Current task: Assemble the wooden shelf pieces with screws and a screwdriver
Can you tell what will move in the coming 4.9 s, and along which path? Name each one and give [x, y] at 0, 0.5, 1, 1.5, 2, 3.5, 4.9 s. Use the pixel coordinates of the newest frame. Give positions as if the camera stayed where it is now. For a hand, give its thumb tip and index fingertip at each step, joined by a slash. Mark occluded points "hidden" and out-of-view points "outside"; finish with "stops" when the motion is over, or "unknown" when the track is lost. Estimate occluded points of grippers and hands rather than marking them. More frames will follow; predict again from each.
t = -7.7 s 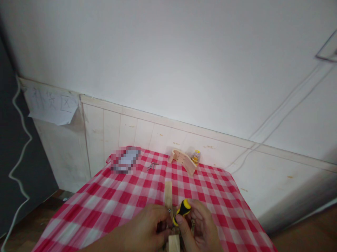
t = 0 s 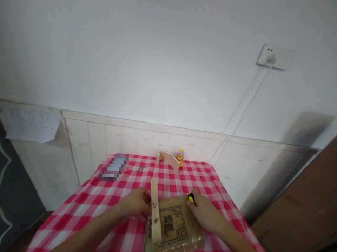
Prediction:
yellow and black stubby screwdriver: [191, 200] [179, 156] [184, 167] [182, 178] [178, 185] [187, 161] [163, 173]
curved wooden piece with two screws: [155, 212] [160, 195] [164, 204] [164, 204] [159, 202] [155, 195] [153, 194]
flat brown printed package: [174, 224] [166, 190] [158, 187] stops
left hand: [150, 213]/[153, 206] [156, 200]/[156, 201] [135, 160]/[133, 162] [181, 184]/[177, 184] [173, 193]/[178, 192] [163, 191]/[166, 193] [163, 189]/[164, 189]
right hand: [191, 199]/[189, 199] [175, 157]/[175, 157] [179, 162]/[178, 158] [180, 177]/[180, 168] [178, 185]/[180, 173] [184, 159]/[184, 157] [162, 175]/[157, 164]

